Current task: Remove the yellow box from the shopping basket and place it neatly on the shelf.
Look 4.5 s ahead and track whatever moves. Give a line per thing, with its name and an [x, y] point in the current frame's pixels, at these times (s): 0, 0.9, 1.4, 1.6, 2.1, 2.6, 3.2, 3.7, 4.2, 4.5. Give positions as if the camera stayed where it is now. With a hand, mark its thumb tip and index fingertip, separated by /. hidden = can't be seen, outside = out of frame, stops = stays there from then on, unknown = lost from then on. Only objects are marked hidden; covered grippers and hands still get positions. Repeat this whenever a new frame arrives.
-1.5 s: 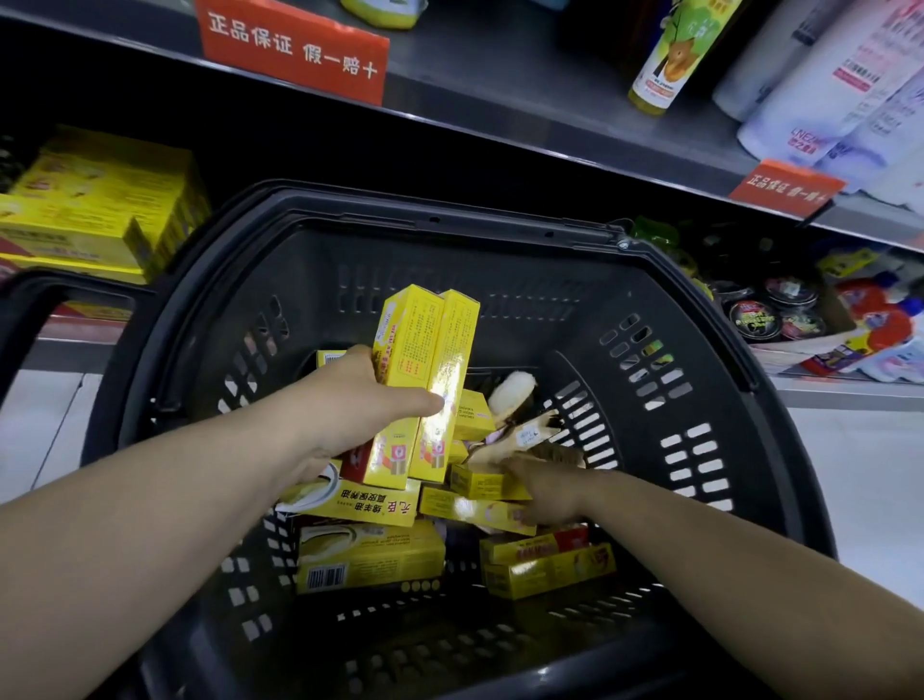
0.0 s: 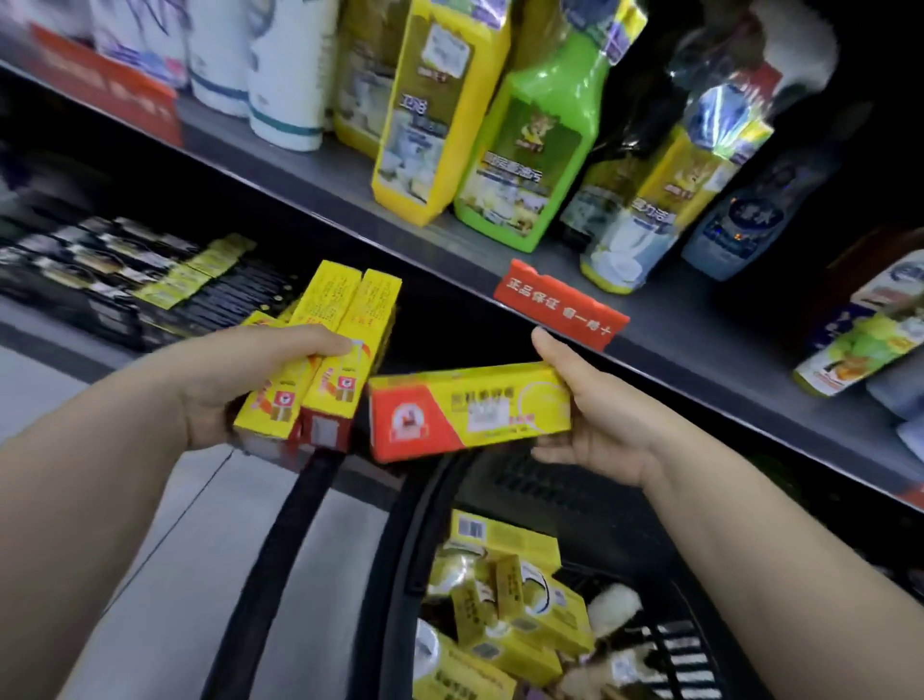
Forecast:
slim yellow box with red end: [297, 355] [207, 365] [210, 341] [223, 346] [239, 356] [253, 354] [365, 291] [338, 287] [361, 296] [361, 296]
slim yellow box with red end: [354, 358] [242, 345] [253, 318] [278, 339] [355, 295] [327, 291] [302, 281] hidden hidden hidden
slim yellow box with red end: [469, 411] [308, 340] [308, 357] stops
left hand: [353, 345]/[348, 364] [241, 344]/[228, 355] [248, 323]/[230, 324] [269, 336]/[259, 339] [236, 314]/[255, 343] [254, 323]/[261, 347] [279, 347]/[276, 339] [312, 358]/[291, 325] [471, 397]/[492, 394] [596, 564]/[611, 564]
right hand: [528, 338]/[524, 404] [318, 347]/[347, 325] [296, 332]/[249, 239] [303, 318]/[239, 252] [372, 305]/[394, 283] [345, 332]/[337, 284] [379, 294]/[396, 284] [353, 312]/[356, 290] [472, 406]/[463, 398] [566, 574]/[563, 567]

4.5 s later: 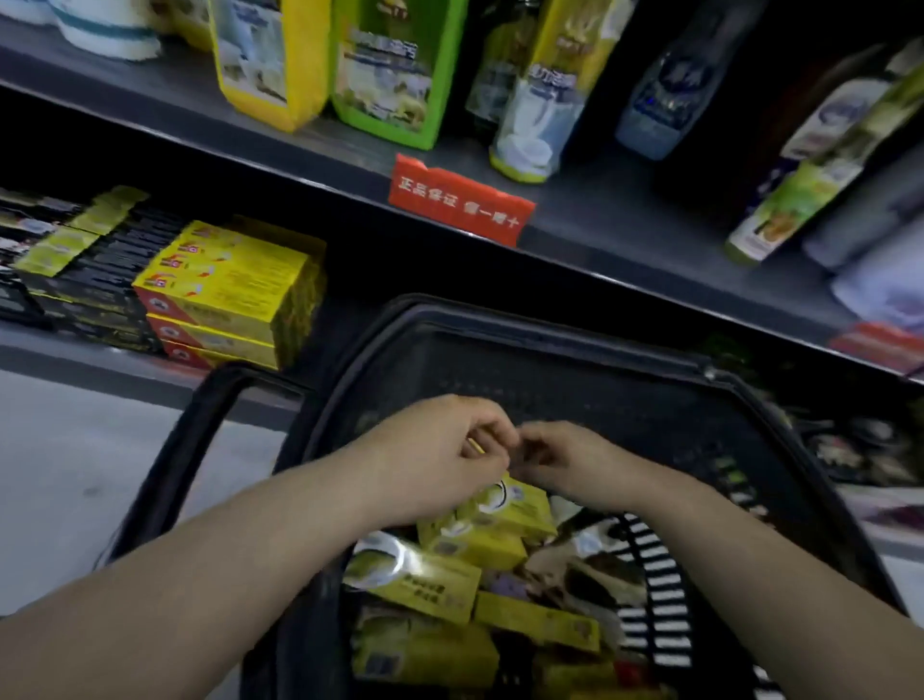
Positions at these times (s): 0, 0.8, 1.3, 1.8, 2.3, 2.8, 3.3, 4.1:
slim yellow box with red end: [537, 621] [580, 571] [544, 533] [553, 547] [567, 546] [538, 534] [541, 471] [142, 294]
slim yellow box with red end: hidden outside outside outside [587, 551] [562, 548] [568, 475] [236, 295]
slim yellow box with red end: hidden outside outside outside outside [585, 691] [620, 533] [294, 325]
left hand: [512, 453]/[528, 452] [572, 583]/[525, 569] [538, 529]/[532, 533] [542, 544]/[542, 548] [569, 520]/[567, 540] [562, 555]/[519, 513] [566, 487]/[527, 455] [252, 291]/[266, 302]
right hand: [505, 471]/[499, 465] [597, 618]/[601, 598] [635, 695]/[592, 665] outside/[570, 686] [600, 495]/[558, 486] outside/[557, 653] [581, 469]/[540, 465] [334, 282]/[333, 271]

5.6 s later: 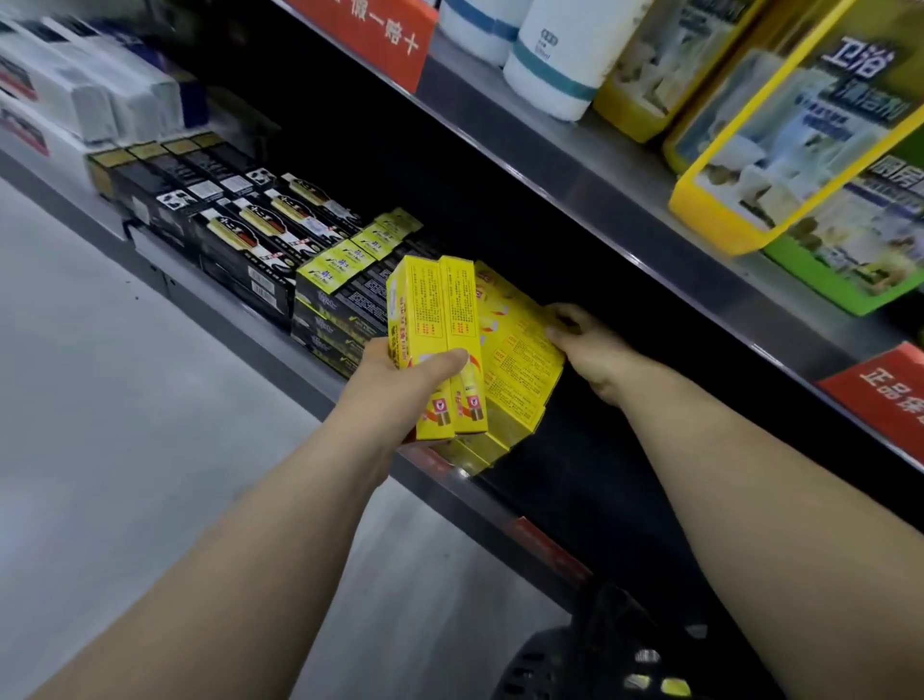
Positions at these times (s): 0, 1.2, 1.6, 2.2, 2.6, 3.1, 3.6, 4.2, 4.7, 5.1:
slim yellow box with red end: [422, 346] [435, 336] [437, 324] [566, 272] [519, 271] [519, 270] [535, 280] stops
slim yellow box with red end: [463, 343] [548, 272] [517, 280] [518, 292] stops
left hand: [462, 344]/[425, 339] [444, 327]/[411, 330] [432, 328]/[410, 320] [475, 371]/[483, 345] [477, 398]/[488, 357] [487, 410]/[495, 353] [619, 419]/[640, 398] outside outside outside
right hand: [542, 329]/[539, 309] [572, 286]/[582, 260] [540, 304]/[539, 253] [586, 283]/[615, 255] [548, 289]/[549, 273] [552, 285]/[561, 265] [641, 438]/[635, 420] outside outside outside

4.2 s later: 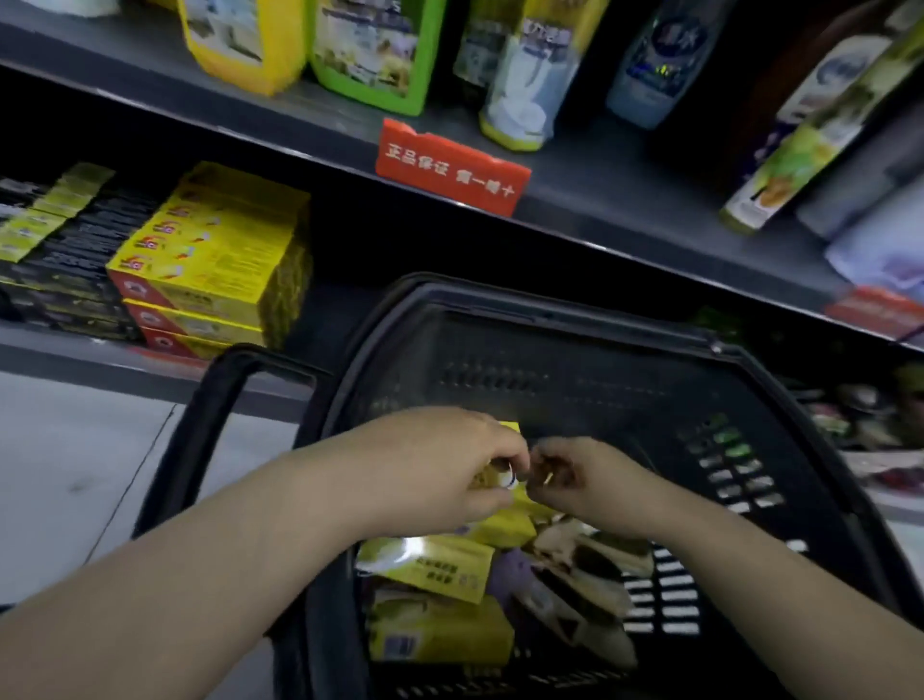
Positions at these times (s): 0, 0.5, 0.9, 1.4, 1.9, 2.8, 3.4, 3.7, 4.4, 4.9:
wide yellow box with white swoosh: [523, 491] [523, 491] [500, 478] [587, 489] [508, 496] [465, 495] [470, 487] [463, 438] [223, 364] [315, 356]
wide yellow box with white swoosh: [501, 527] [501, 527] [501, 527] [501, 527] [501, 527] [462, 529] [583, 501] [554, 468] [448, 337] [404, 306]
left hand: [526, 489]/[542, 462] [501, 537]/[513, 508] [503, 508]/[511, 476] [581, 519]/[513, 485] [503, 470]/[487, 452] [467, 468]/[452, 455] [468, 444]/[470, 452] [569, 424]/[495, 418] [200, 301]/[237, 346] [266, 314]/[297, 335]
right hand: [524, 493]/[519, 484] [546, 584]/[543, 577] [527, 513]/[531, 447] [569, 559]/[569, 487] [555, 511]/[539, 502] [476, 556]/[453, 487] [589, 551]/[601, 500] [607, 468]/[592, 414] [444, 317]/[445, 323] [406, 280]/[418, 290]

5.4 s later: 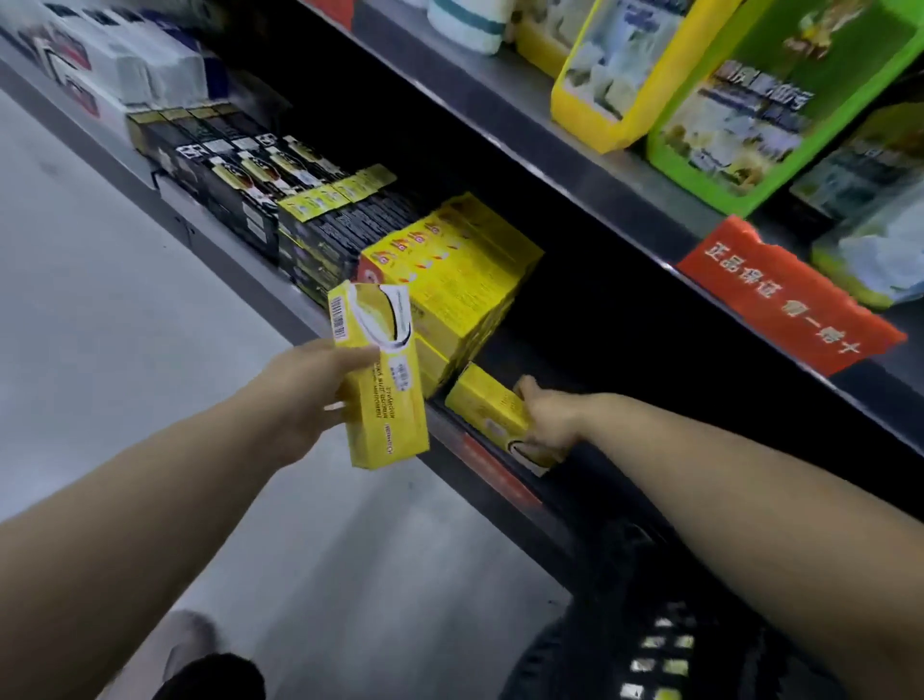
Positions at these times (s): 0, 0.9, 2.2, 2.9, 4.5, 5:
wide yellow box with white swoosh: [380, 375] [456, 420] hidden [520, 396] stops
wide yellow box with white swoosh: [498, 419] [515, 435] stops
left hand: [379, 356]/[384, 354] [501, 406]/[467, 375] [630, 469]/[653, 457] outside outside outside/[784, 612]
right hand: [519, 438]/[526, 389] [489, 427]/[456, 315] [635, 435]/[626, 414] outside unknown

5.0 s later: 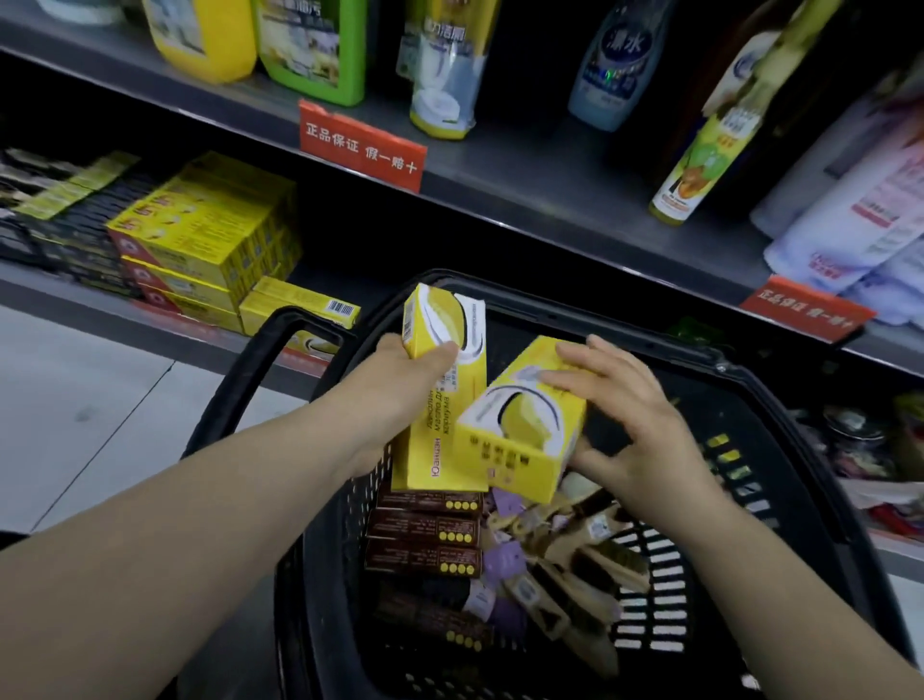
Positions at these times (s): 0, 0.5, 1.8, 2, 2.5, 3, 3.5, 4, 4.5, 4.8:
wide yellow box with white swoosh: [440, 387] [423, 399] [246, 265] [143, 252] [175, 250] [193, 240] [236, 271] [364, 265] [325, 268] [293, 242]
wide yellow box with white swoosh: [523, 419] [475, 387] [378, 248] [341, 243] [319, 266] [302, 281] [281, 264] [248, 237] stops
left hand: [453, 334]/[420, 334] [476, 338]/[458, 358] [230, 233]/[253, 234] [139, 240]/[112, 221] [175, 240]/[136, 220] [196, 234]/[162, 214] [251, 265]/[232, 238] [249, 245]/[235, 220] [255, 241]/[243, 225] [311, 267]/[306, 250]
right hand: [547, 437]/[538, 372] [515, 361]/[472, 348] [392, 244]/[383, 257] [343, 235]/[340, 247] [340, 267]/[325, 244] [343, 295]/[315, 269] [252, 264]/[209, 180] [379, 254]/[393, 252] [339, 280]/[329, 262] [318, 234]/[304, 229]

